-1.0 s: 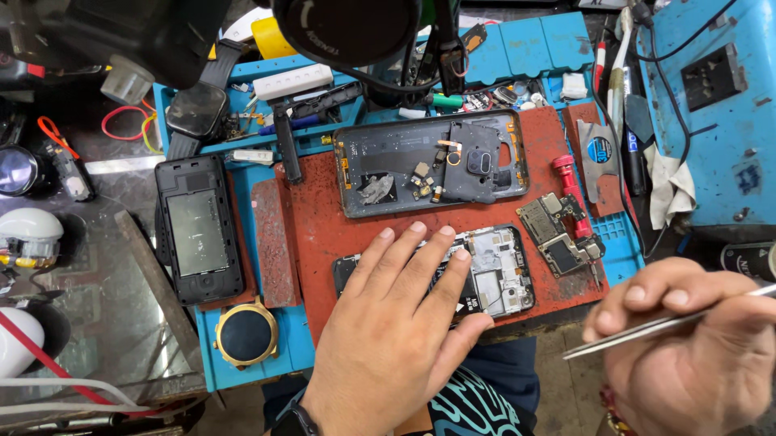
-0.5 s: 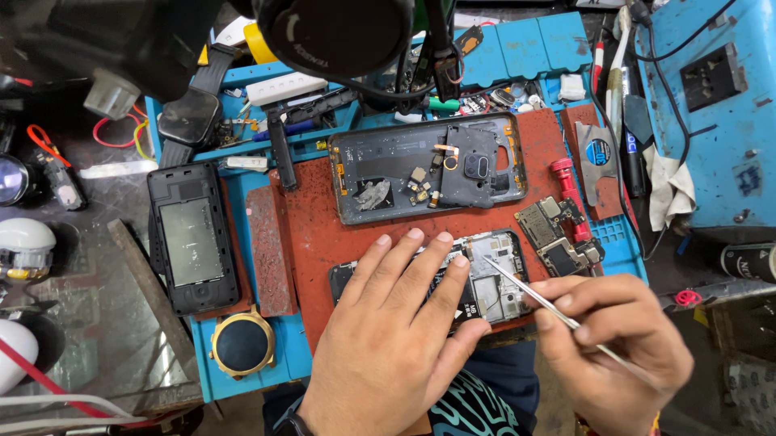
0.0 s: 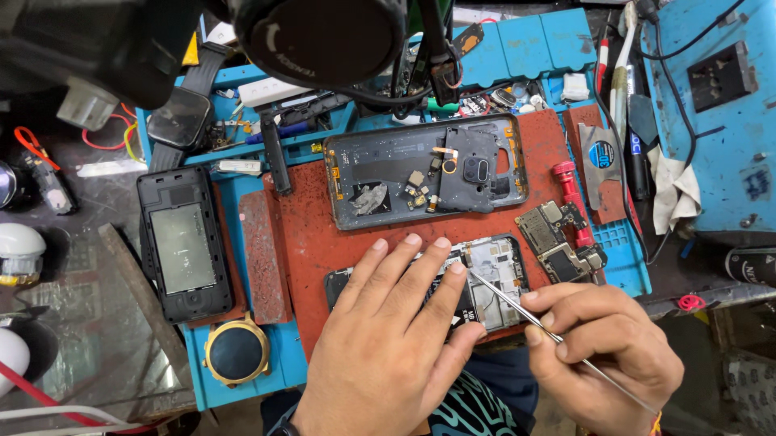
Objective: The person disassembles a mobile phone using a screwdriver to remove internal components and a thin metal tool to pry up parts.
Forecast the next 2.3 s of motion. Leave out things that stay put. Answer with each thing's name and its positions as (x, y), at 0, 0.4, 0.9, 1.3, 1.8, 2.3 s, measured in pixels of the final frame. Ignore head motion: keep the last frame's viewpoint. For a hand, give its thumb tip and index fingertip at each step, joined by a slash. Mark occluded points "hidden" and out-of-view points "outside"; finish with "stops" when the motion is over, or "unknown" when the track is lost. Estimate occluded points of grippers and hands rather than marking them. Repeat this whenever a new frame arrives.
thin metal pry tool: (561, 342) (558, 336) (561, 334) (567, 325) (582, 328) (578, 327)
right hand: (528, 326)/(564, 345) (526, 320)/(561, 340) (532, 323)/(565, 343) (539, 318)/(574, 337) (547, 312)/(583, 335) (547, 309)/(580, 335)

